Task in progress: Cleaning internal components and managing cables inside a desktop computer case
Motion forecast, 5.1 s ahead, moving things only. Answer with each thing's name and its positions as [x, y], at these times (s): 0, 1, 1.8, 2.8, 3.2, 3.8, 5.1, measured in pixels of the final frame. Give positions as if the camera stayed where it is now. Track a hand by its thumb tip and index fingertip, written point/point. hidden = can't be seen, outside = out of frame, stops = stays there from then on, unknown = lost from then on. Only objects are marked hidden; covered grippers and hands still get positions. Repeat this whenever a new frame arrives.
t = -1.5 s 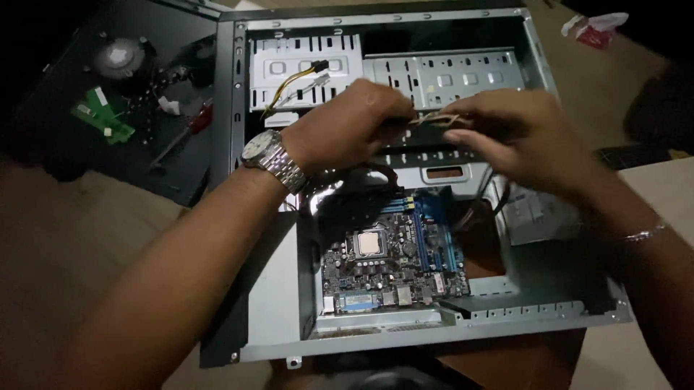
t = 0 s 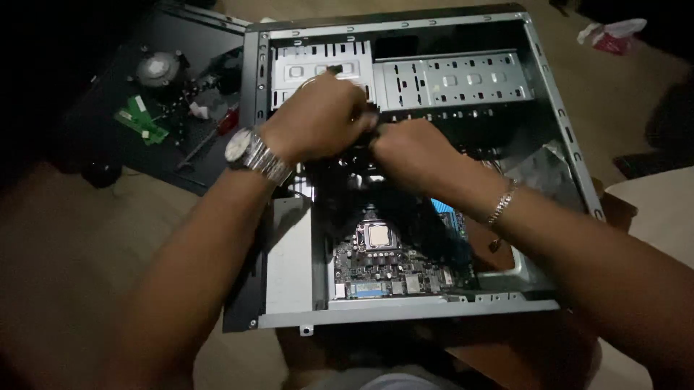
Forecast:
bundle of multicolored power cables: [369, 132] [345, 154] [342, 171] [347, 166] [333, 164] [339, 157] [344, 167]
left hand: [370, 118]/[362, 123] [343, 186]/[339, 138] [324, 194]/[325, 164] [325, 181]/[328, 155] [318, 176]/[334, 148] [314, 178]/[350, 142] [331, 174]/[326, 127]
right hand: [387, 156]/[389, 158] [354, 145]/[365, 145] [368, 173]/[382, 172] [373, 194]/[390, 204] [353, 228]/[349, 208] [377, 145]/[337, 105] [360, 203]/[360, 202]

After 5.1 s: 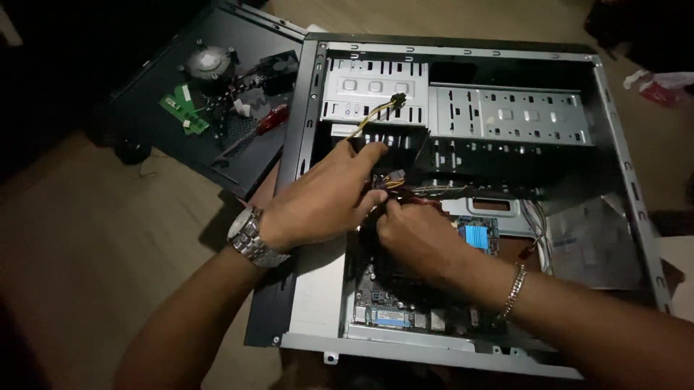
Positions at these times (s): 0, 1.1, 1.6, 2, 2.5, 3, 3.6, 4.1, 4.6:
bundle of multicolored power cables: [388, 186] [398, 181] [387, 184] [386, 186] [382, 175] [406, 186] [433, 174] [451, 161] [440, 175]
left hand: [380, 193]/[379, 145] [371, 182]/[389, 151] [379, 183]/[365, 199] [381, 186]/[369, 187] [360, 190]/[359, 176] [393, 188]/[398, 187] [434, 185]/[443, 175] [479, 145]/[460, 145] [426, 187]/[449, 141]
right hand: [396, 224]/[396, 224] [409, 191]/[428, 184] [390, 287]/[421, 296] [373, 229]/[384, 240] [411, 277]/[432, 288] [427, 199]/[413, 207] [442, 183]/[458, 181] [476, 123]/[477, 127] [505, 123]/[509, 133]

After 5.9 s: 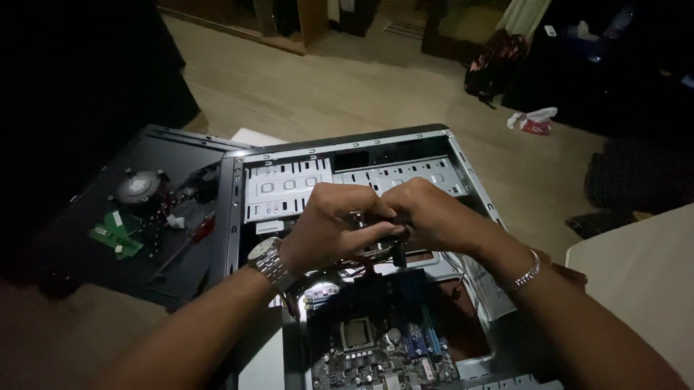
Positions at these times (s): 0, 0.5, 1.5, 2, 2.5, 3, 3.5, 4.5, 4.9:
bundle of multicolored power cables: [374, 238] [378, 211] [355, 253] [287, 276] [288, 281] [292, 285] [328, 257] [329, 277] [327, 281]
left hand: [393, 225]/[388, 218] [382, 200]/[377, 192] [364, 238]/[357, 228] [291, 363]/[296, 334] [292, 381]/[291, 341] [299, 346]/[292, 318] [313, 267]/[315, 244] [325, 301]/[326, 279] [312, 299]/[328, 262]
right hand: [396, 230]/[398, 225] [396, 195]/[381, 192] [359, 269]/[372, 249] [319, 357]/[299, 344] [315, 370]/[301, 359] [323, 357]/[305, 325] [404, 301]/[380, 286] [346, 293]/[335, 257] [355, 277]/[343, 263]

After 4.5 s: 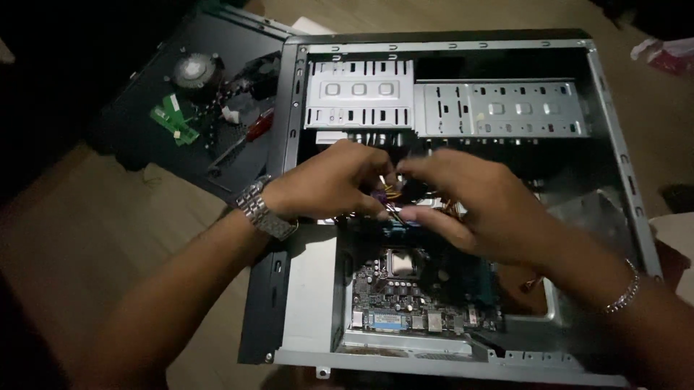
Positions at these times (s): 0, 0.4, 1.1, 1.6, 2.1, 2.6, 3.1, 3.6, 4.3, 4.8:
bundle of multicolored power cables: [390, 192] [385, 196] [377, 193] [384, 203] [392, 211] [394, 213] [388, 211] [388, 194] [391, 184] [395, 183]
thin black twist tie: hidden hidden hidden hidden [398, 199] [402, 188] [397, 194] [395, 180] [398, 165] [403, 163]
left hand: [380, 216]/[384, 193] [365, 212]/[389, 174] [372, 215]/[381, 175] [377, 229]/[381, 195] [386, 202]/[381, 203] [392, 189]/[391, 186] [390, 197]/[389, 182] [383, 185]/[393, 158] [372, 165]/[384, 148] [376, 193]/[373, 182]
right hand: [410, 213]/[404, 170] [418, 197]/[408, 178] [377, 199]/[380, 179] [402, 198]/[399, 192] [415, 203]/[414, 210] [414, 196]/[413, 205] [405, 210]/[410, 205] [392, 196]/[405, 191] [410, 200]/[417, 191] [410, 212]/[417, 204]

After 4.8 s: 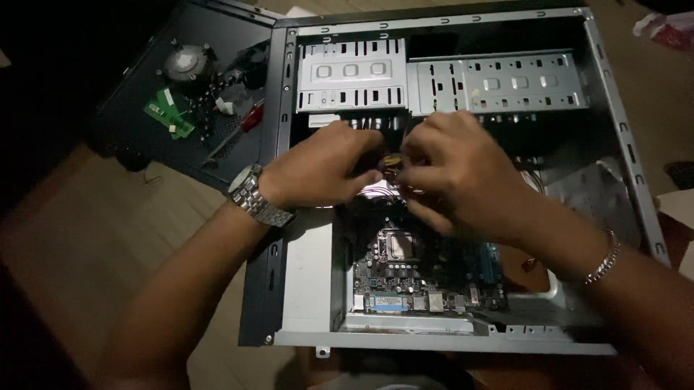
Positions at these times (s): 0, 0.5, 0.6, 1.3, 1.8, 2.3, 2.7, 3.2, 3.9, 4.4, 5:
bundle of multicolored power cables: [390, 166] [392, 184] [386, 183] [391, 172] [384, 157] [392, 173] [406, 180] [408, 164] [385, 157] [406, 173] [411, 163]
thin black twist tie: [398, 145] [403, 142] [403, 144] [398, 155] [394, 188] [425, 130] [413, 128] [400, 126] hidden hidden [406, 125]
left hand: [372, 178]/[368, 167] [375, 201]/[381, 185] [376, 189]/[394, 163] [378, 186]/[397, 146] [378, 172]/[378, 143] [367, 164]/[391, 148] [376, 162]/[404, 162] [392, 177]/[394, 136] [375, 169]/[383, 134] [369, 160]/[404, 141] [384, 175]/[389, 136]
right hand: [407, 194]/[413, 186] [427, 120]/[406, 114] [399, 143]/[384, 145] [408, 166]/[391, 163] [429, 204]/[406, 205] [433, 116]/[435, 131] [401, 175]/[387, 186] [407, 131]/[399, 129] [422, 231]/[416, 229] [413, 157]/[402, 153] [422, 129]/[415, 123]

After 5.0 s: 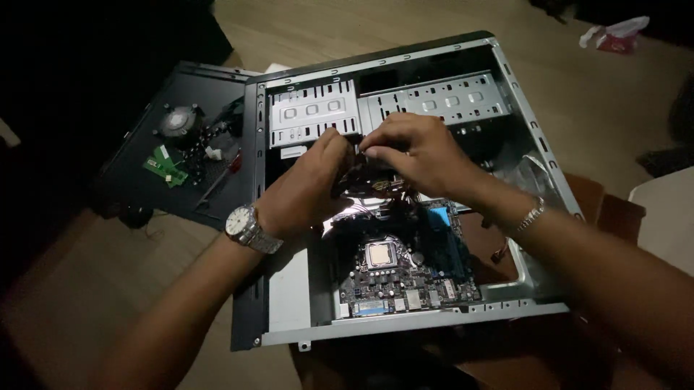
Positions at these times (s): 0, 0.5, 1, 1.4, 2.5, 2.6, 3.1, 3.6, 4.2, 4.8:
bundle of multicolored power cables: [371, 182] [357, 180] [373, 187] [371, 192] [354, 181] [356, 179] [354, 175] [358, 177] [332, 177] [332, 177]
thin black twist tie: [359, 152] [364, 159] [370, 166] [372, 168] [377, 174] [387, 168] hidden hidden [508, 236] [192, 145]
left hand: [352, 196]/[348, 162] [348, 188]/[347, 161] [341, 179]/[357, 169] [352, 185]/[363, 174] [348, 195]/[344, 164] [350, 196]/[345, 168] [336, 180]/[338, 179] [334, 187]/[338, 171] [418, 326]/[439, 230] [192, 150]/[189, 144]
right hand: [373, 153]/[366, 149] [391, 245]/[385, 248] [378, 172]/[384, 176] [372, 188]/[359, 192] [393, 174]/[394, 191] [402, 168]/[403, 187] [465, 173]/[479, 185] unknown

